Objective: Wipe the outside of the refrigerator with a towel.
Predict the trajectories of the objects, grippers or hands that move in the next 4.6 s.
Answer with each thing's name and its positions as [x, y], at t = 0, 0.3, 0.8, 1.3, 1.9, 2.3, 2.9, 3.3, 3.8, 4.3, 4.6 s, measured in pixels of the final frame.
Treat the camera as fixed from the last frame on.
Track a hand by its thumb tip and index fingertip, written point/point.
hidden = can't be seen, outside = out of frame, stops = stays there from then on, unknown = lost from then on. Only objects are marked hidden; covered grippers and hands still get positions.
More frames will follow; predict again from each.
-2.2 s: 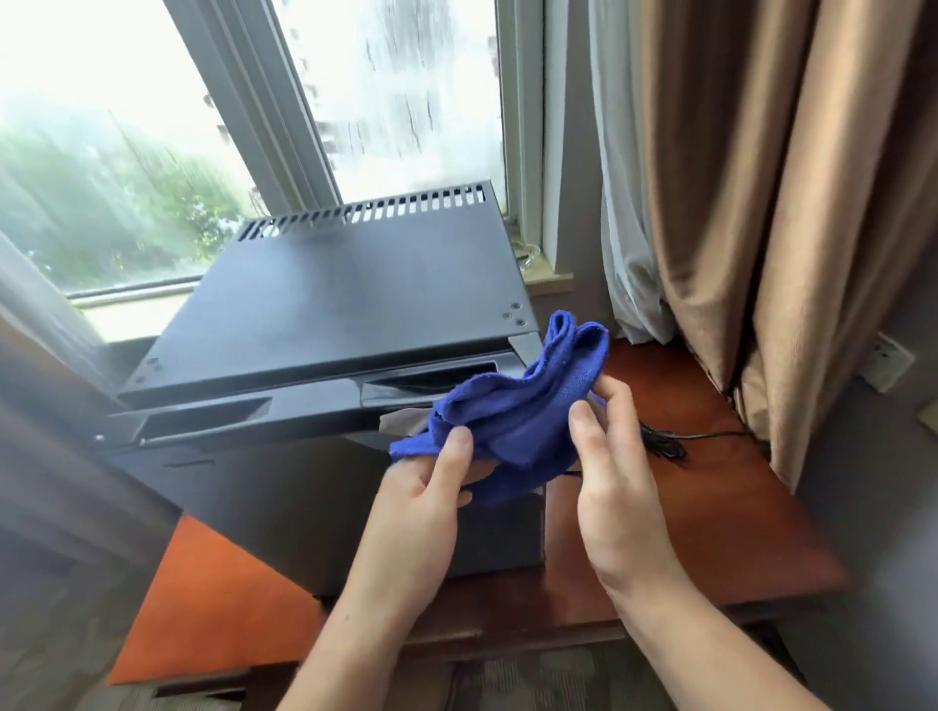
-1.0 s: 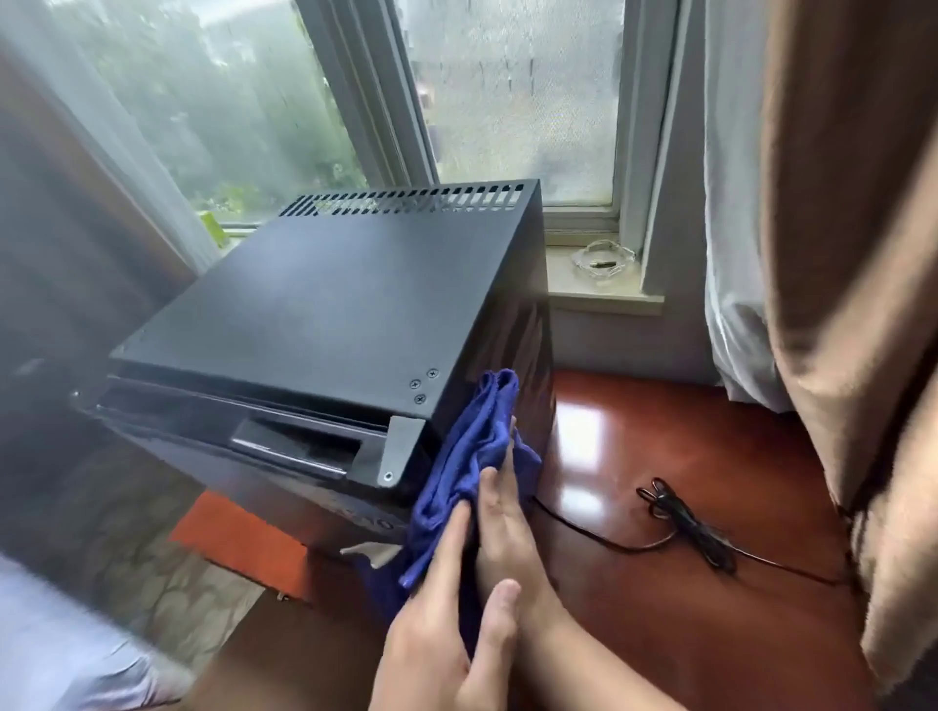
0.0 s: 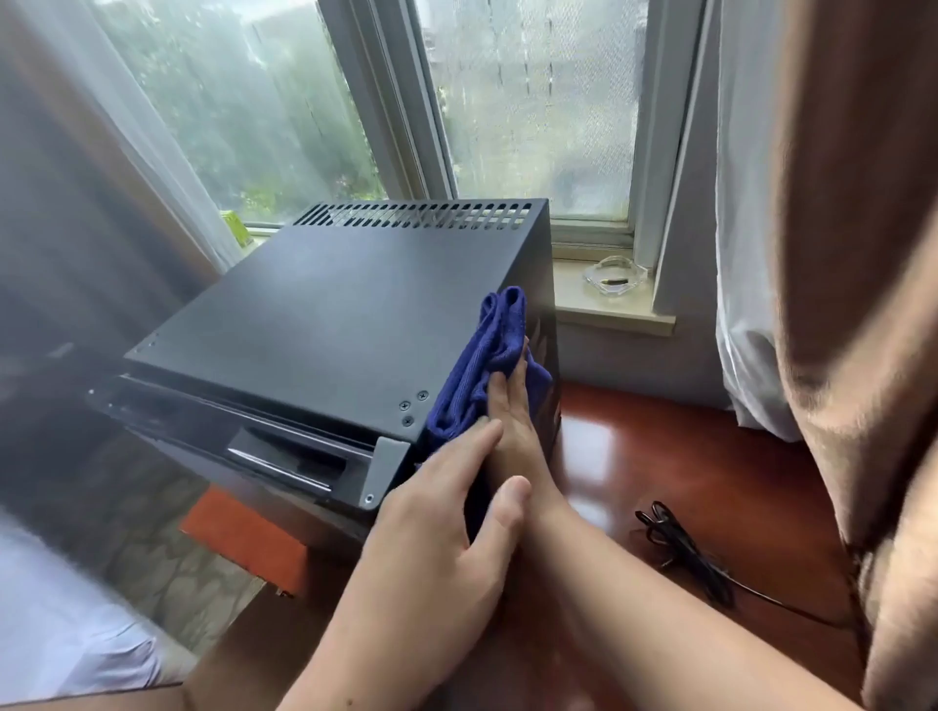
blue towel: [481, 381] [457, 451] [472, 413] [493, 391] [478, 401] [523, 341] [494, 369] [520, 324] [519, 402] [481, 445] [496, 345]
left hand: [527, 486]/[515, 405] [415, 427]/[432, 405] [414, 410]/[439, 386] [431, 378]/[447, 389] [427, 369]/[446, 382] [462, 328]/[470, 338] [476, 315]/[493, 299] [473, 315]/[491, 296] stops
right hand: [490, 373]/[505, 359] [471, 416]/[488, 378] [478, 393]/[504, 354] [497, 351]/[513, 335] [490, 364]/[515, 334] [525, 278]/[532, 284] [496, 343]/[520, 315] [528, 265]/[536, 256] [532, 346]/[539, 352] [465, 431]/[510, 385] [487, 334]/[525, 290]

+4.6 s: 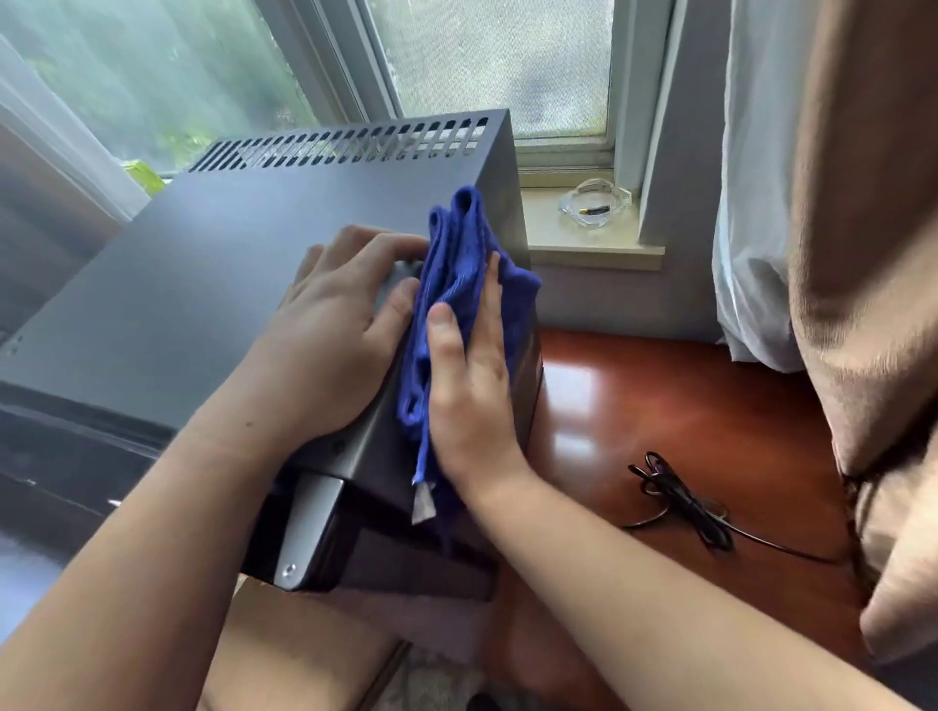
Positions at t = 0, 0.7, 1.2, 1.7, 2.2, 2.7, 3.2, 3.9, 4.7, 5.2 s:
blue towel: [451, 323] [492, 261] [423, 435] [440, 376] [507, 254] [494, 318] [430, 518] [494, 336] [482, 449] [448, 552]
right hand: [438, 308]/[484, 242] [485, 202]/[505, 198] [412, 420]/[455, 350] [434, 333]/[469, 292] [494, 172]/[493, 176] [491, 254]/[491, 254] [418, 511]/[462, 440] [488, 268]/[503, 266] [477, 406]/[485, 381] [450, 519]/[475, 468]

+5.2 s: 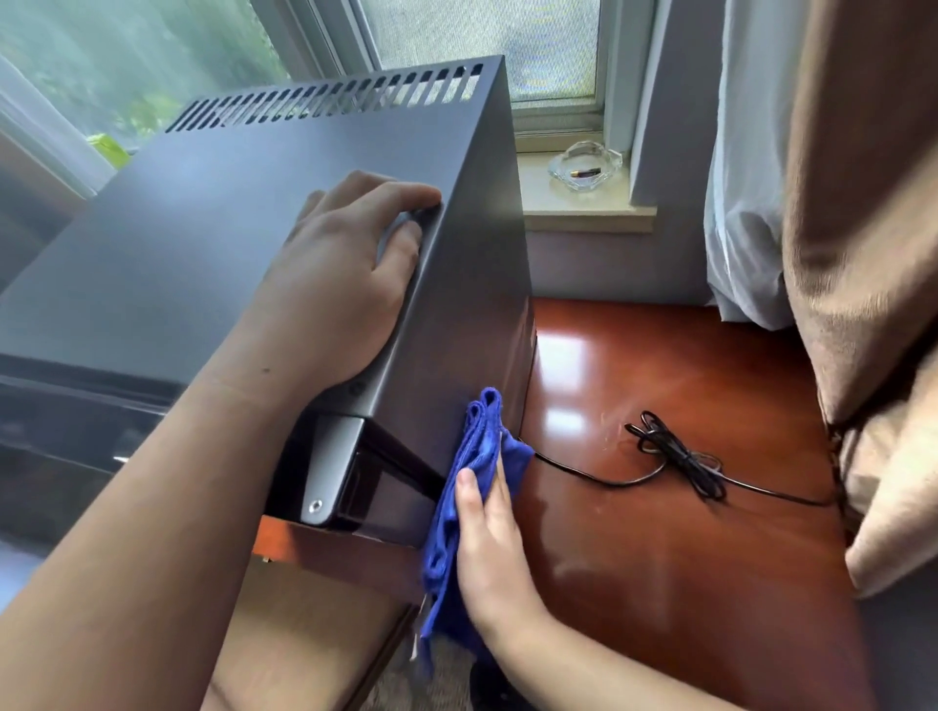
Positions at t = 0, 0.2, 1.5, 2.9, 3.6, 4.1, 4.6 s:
blue towel: [460, 506] [485, 417] [466, 547] [526, 339] [512, 434] [508, 460] [507, 454]
left hand: [407, 217]/[438, 189] [405, 217]/[437, 190] [403, 212]/[435, 184] [401, 221]/[435, 192] [571, 501]/[591, 470] [578, 527]/[573, 542] [563, 507]/[517, 473]
right hand: [462, 472]/[481, 426] [483, 366]/[493, 350] [468, 503]/[484, 469] [524, 290]/[516, 299] [531, 409]/[505, 427] [527, 454]/[510, 406] [518, 442]/[506, 406]

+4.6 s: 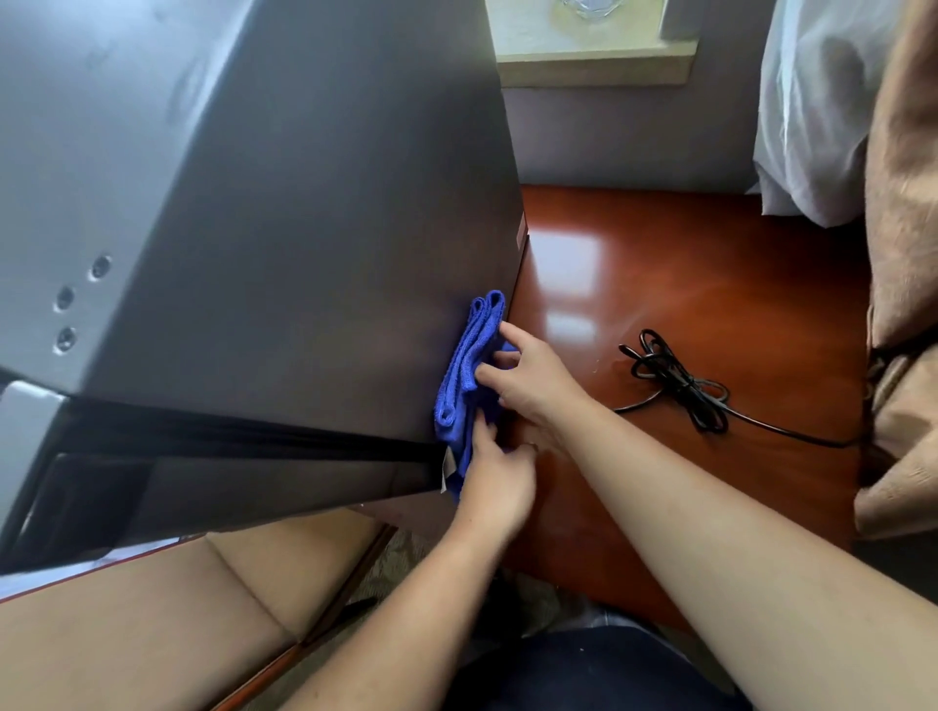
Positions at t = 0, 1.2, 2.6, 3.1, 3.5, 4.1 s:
blue towel: [469, 381] [514, 239] [509, 209] [493, 313] [482, 342] [511, 209]
left hand: [528, 444]/[483, 401] [537, 319]/[524, 254] [524, 286]/[530, 243] [506, 394]/[506, 358] [500, 425]/[509, 400] [526, 290]/[524, 236]
right hand: [482, 369]/[471, 325] [507, 218]/[509, 199] [512, 199]/[511, 176] [495, 312]/[493, 286] [474, 339]/[483, 288] [515, 190]/[522, 176]

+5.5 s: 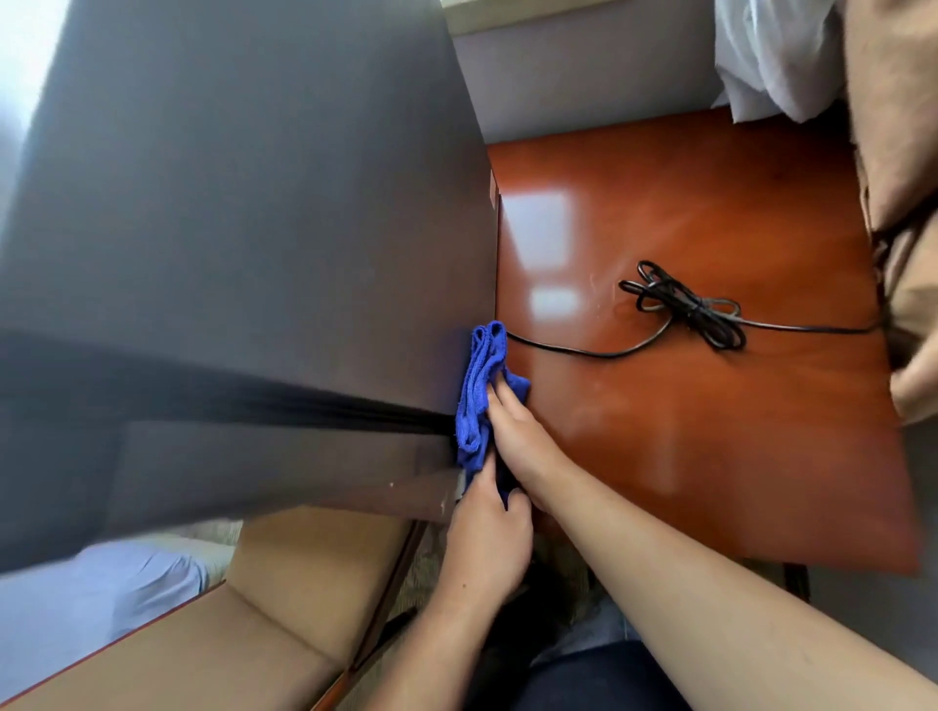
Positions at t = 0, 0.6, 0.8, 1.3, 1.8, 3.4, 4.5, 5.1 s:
blue towel: [482, 399] [410, 358] [279, 266] [387, 283] [479, 338] hidden hidden [437, 257]
left hand: [513, 490]/[504, 434] [445, 493]/[456, 411] [380, 504]/[382, 352] [439, 496]/[448, 353] [509, 408]/[512, 362] unknown
right hand: [479, 382]/[483, 356] [389, 329]/[419, 265] [224, 218]/[298, 88] [386, 266]/[412, 214] [471, 310]/[479, 310] unknown

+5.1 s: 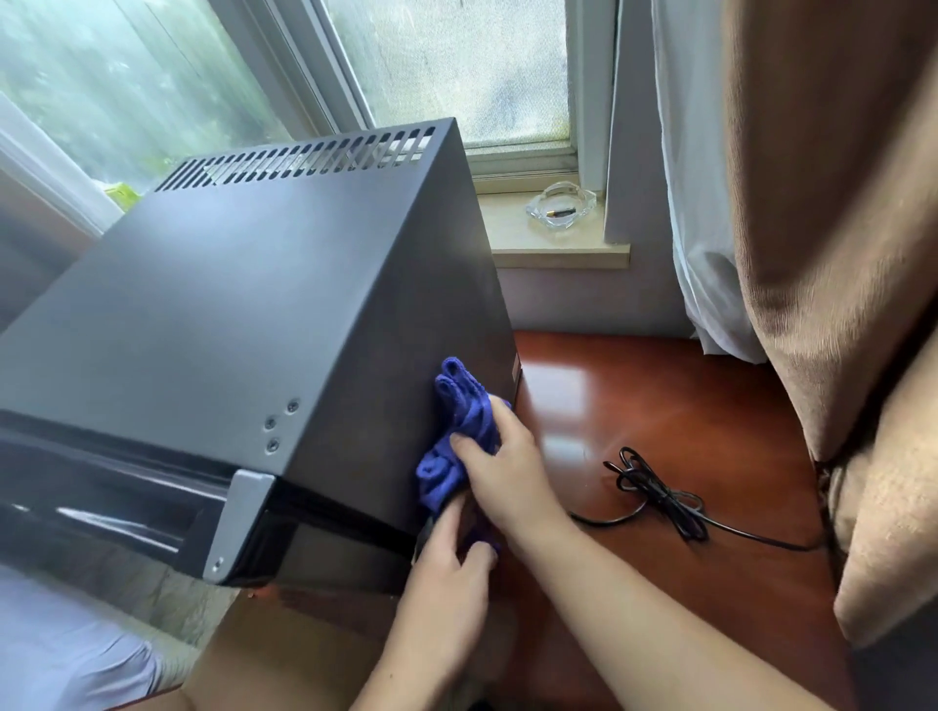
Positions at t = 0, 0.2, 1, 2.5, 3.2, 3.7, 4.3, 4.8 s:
blue towel: [459, 437] [519, 439] [477, 514] [426, 469] [432, 292] [479, 342] [427, 404] [470, 254]
left hand: [486, 551]/[488, 473] [509, 553]/[526, 524] [486, 483]/[493, 424] [299, 345]/[341, 304] [306, 320]/[342, 292] [306, 342]/[349, 303] [313, 318]/[356, 286] [389, 209]/[416, 195]
right hand: [456, 440]/[453, 412] [531, 439]/[523, 410] [556, 446]/[556, 401] [408, 451]/[450, 404] [410, 268]/[447, 229] [464, 301]/[479, 304] [391, 402]/[437, 342] [456, 230]/[483, 212]

